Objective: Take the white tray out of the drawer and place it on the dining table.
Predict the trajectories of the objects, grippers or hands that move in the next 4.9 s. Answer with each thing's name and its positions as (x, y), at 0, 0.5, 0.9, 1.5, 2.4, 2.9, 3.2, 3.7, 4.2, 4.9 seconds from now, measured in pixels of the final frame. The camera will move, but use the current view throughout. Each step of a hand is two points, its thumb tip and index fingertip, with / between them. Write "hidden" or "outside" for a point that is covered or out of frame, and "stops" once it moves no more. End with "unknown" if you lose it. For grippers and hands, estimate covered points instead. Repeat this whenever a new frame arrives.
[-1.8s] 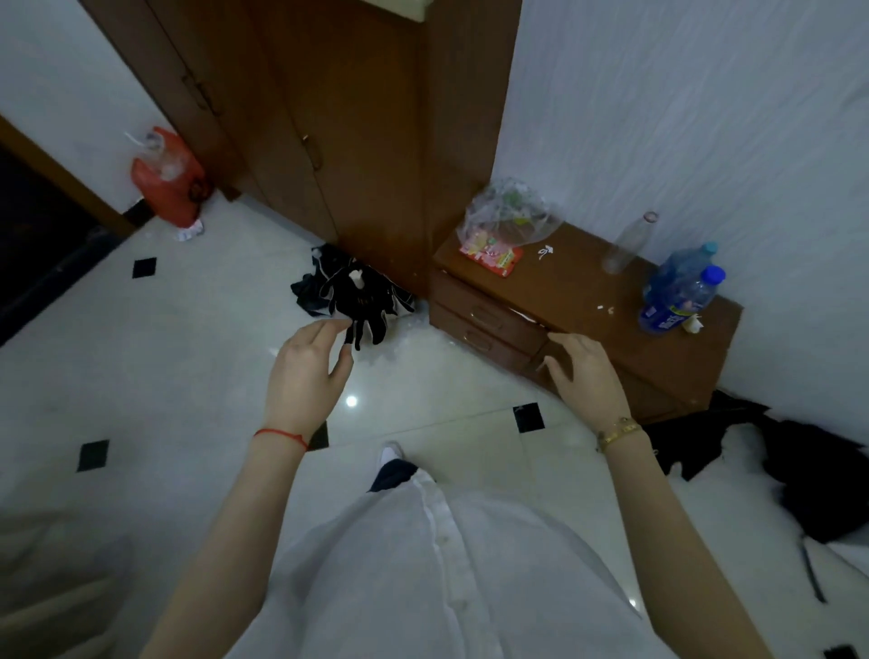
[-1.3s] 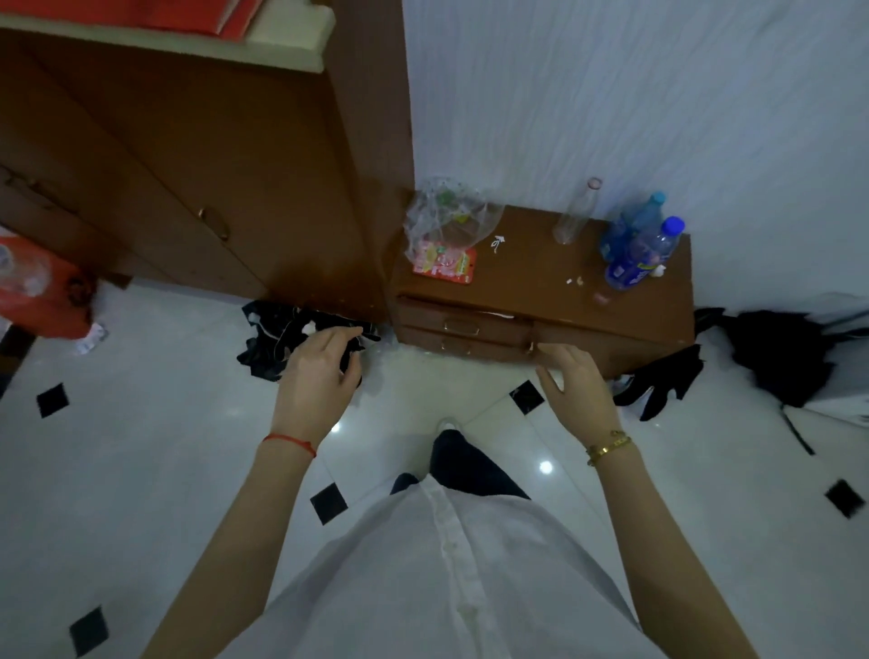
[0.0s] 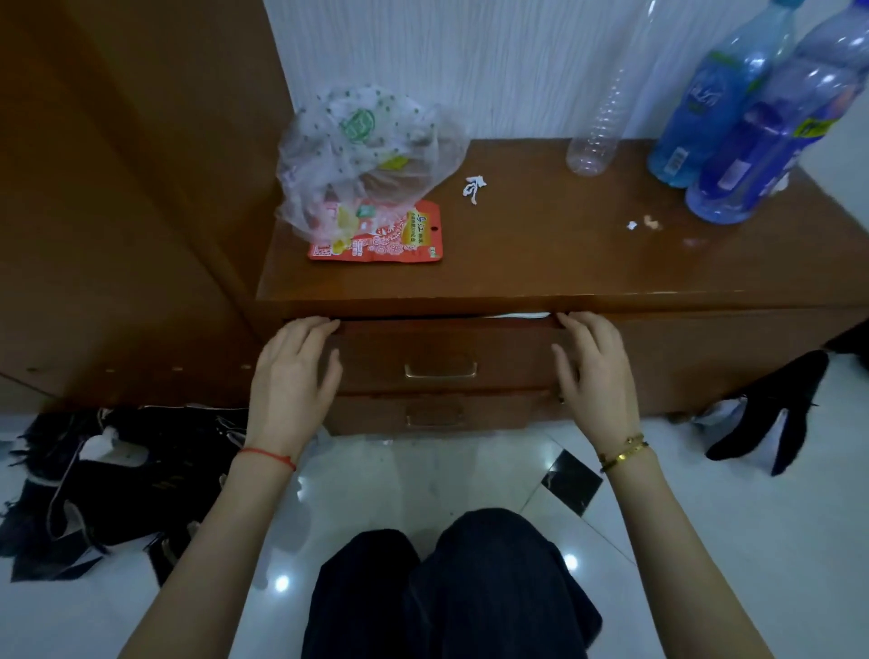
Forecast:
brown wooden drawer with white interior: (443, 356) (444, 402) (442, 481) (443, 539) (448, 529) stops
white floral tray with 'Beautiful' lettering: hidden (385, 596) (385, 596) (385, 596) (456, 392) (461, 361) (477, 353) (559, 282) hidden hidden
left hand: (331, 355)/(332, 325) (319, 415)/(319, 379) (294, 494)/(299, 464) (290, 564)/(293, 522) (372, 451)/(355, 454) (372, 476)/(348, 487) (378, 485)/(367, 476) (321, 529)/(320, 477) unknown
right hand: (560, 344)/(565, 315) (572, 410)/(579, 375) (597, 497)/(605, 465) (611, 550)/(626, 523) (566, 441)/(578, 418) (579, 433)/(581, 418) (605, 442)/(602, 428) (772, 517)/(753, 476) unknown

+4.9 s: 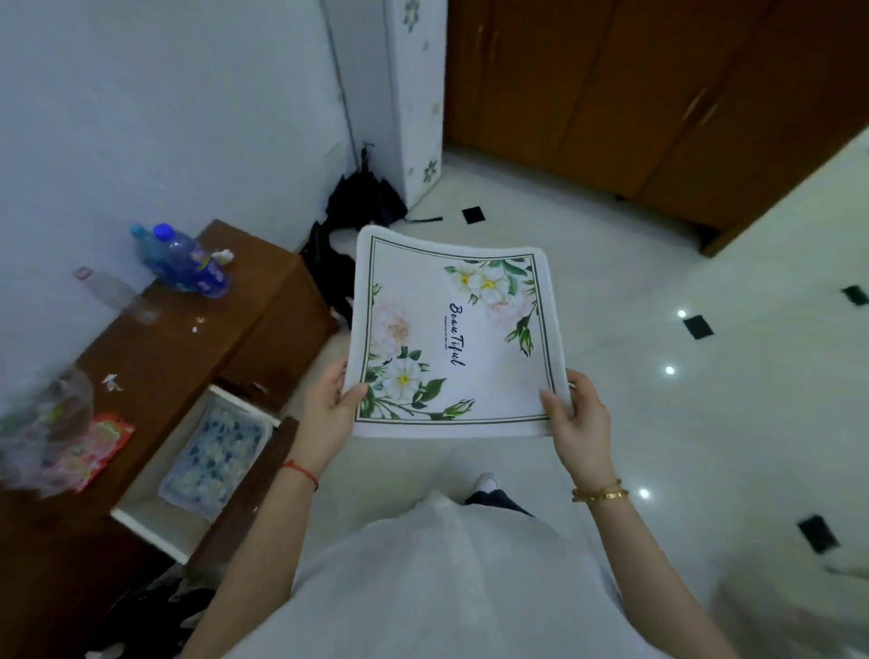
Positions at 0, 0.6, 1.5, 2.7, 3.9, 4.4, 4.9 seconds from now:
white floral tray with 'Beautiful' lettering: (455, 337) (791, 240) outside outside outside outside outside
left hand: (364, 389)/(367, 354) (632, 263)/(648, 242) outside outside outside outside outside
right hand: (545, 393)/(554, 375) (773, 368)/(791, 360) outside outside outside outside outside

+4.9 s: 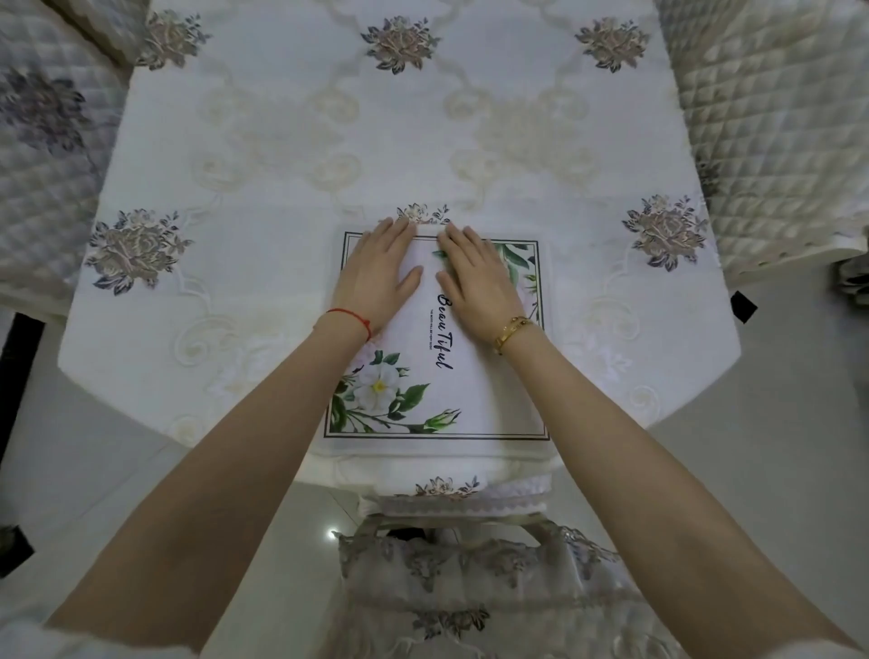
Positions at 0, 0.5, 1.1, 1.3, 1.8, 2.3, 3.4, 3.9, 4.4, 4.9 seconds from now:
left hand: (418, 264)/(411, 224) (374, 282)/(345, 237) (361, 363)/(334, 314) (364, 406)/(347, 353) (371, 450)/(351, 391) (396, 347)/(386, 296) (401, 273)/(383, 227) (394, 353)/(377, 300) (362, 379)/(334, 332) (380, 441)/(359, 384)
right hand: (441, 268)/(444, 232) (530, 281)/(545, 244) (531, 357)/(543, 314) (505, 404)/(518, 353) (535, 444)/(547, 394) (471, 332)/(481, 285) (484, 278)/(498, 236) (475, 343)/(489, 295) (531, 377)/(545, 331) (505, 435)/(520, 382)

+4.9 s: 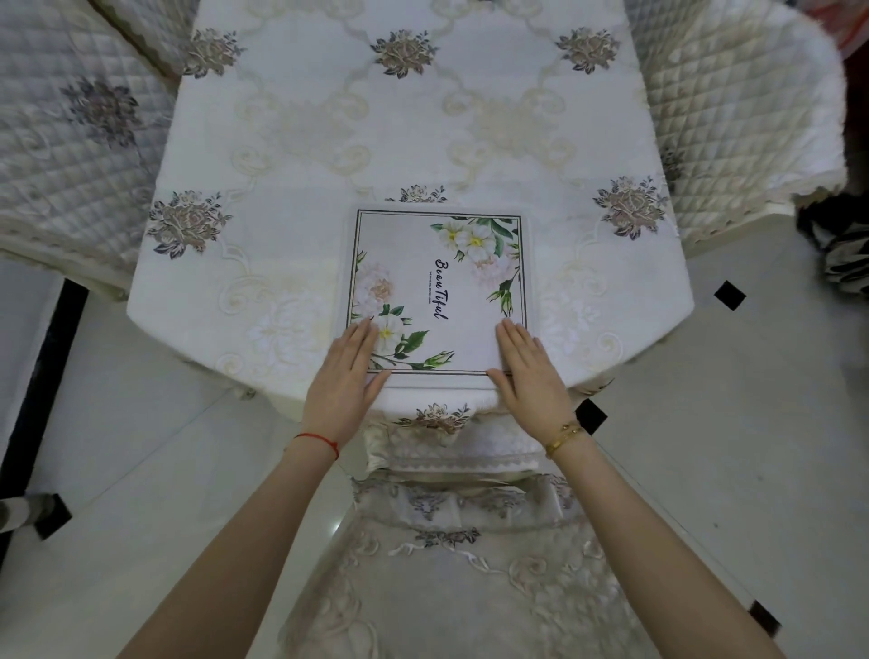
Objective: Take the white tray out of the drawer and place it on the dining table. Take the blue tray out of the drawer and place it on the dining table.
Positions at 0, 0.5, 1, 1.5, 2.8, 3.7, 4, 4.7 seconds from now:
left hand: (387, 369)/(370, 326) (360, 424)/(353, 386) (399, 557)/(396, 512) outside outside outside outside outside
right hand: (489, 366)/(502, 325) (557, 417)/(563, 384) (668, 589)/(664, 533) outside outside outside outside outside

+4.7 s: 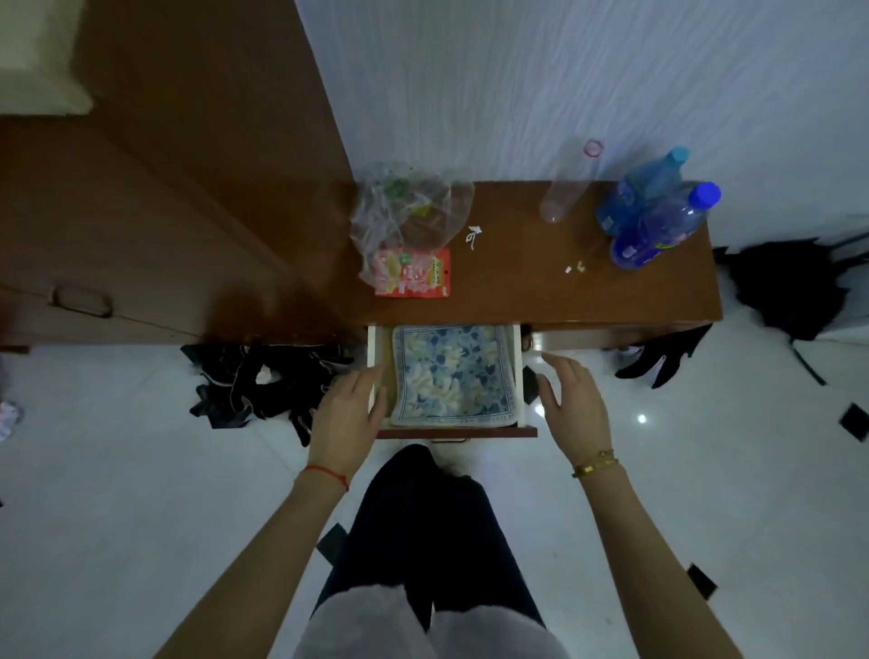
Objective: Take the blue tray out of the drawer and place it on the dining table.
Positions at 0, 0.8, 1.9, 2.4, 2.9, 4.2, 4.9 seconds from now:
blue floral tray: (452, 374) (451, 373) (458, 393) (462, 409) (535, 411) outside outside
left hand: (379, 388)/(378, 371) (408, 400)/(396, 397) (407, 425)/(405, 416) (393, 451)/(394, 429) (422, 453)/(432, 419) outside outside
right hand: (543, 376)/(544, 357) (502, 397)/(509, 384) (520, 417)/(523, 403) (542, 452)/(542, 433) (624, 538)/(643, 511) outside outside

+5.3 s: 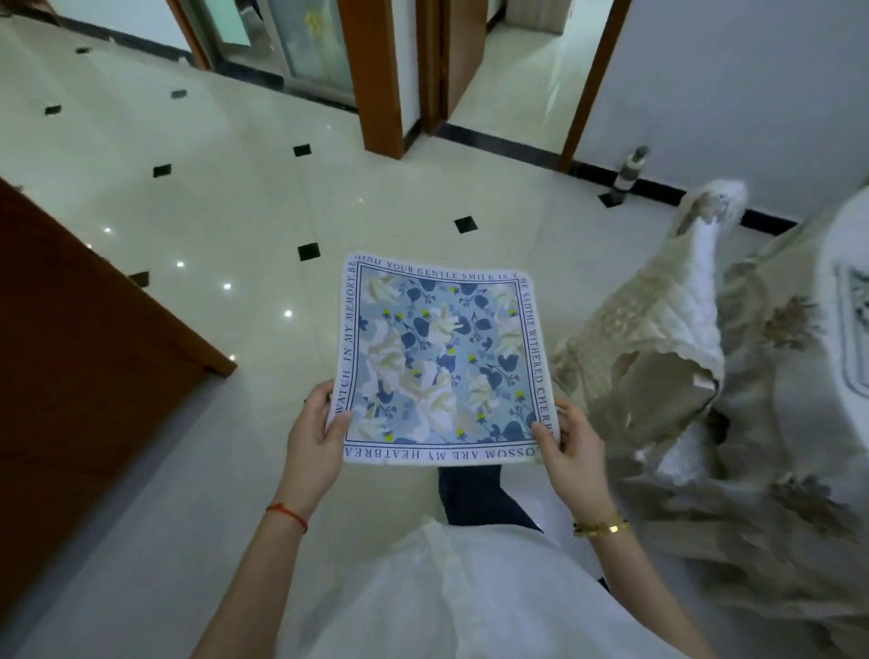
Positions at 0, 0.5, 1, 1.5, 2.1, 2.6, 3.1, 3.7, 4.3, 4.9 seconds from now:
blue floral tray: (441, 359) (531, 151) (603, 69) (713, 36) outside outside outside outside outside outside
left hand: (349, 413)/(349, 383) (458, 177)/(462, 157) (542, 74)/(553, 55) (654, 31)/(668, 20) outside outside outside outside outside outside
right hand: (535, 425)/(539, 398) (594, 208)/(601, 191) (638, 124)/(650, 110) (723, 85)/(741, 78) outside outside outside outside outside outside

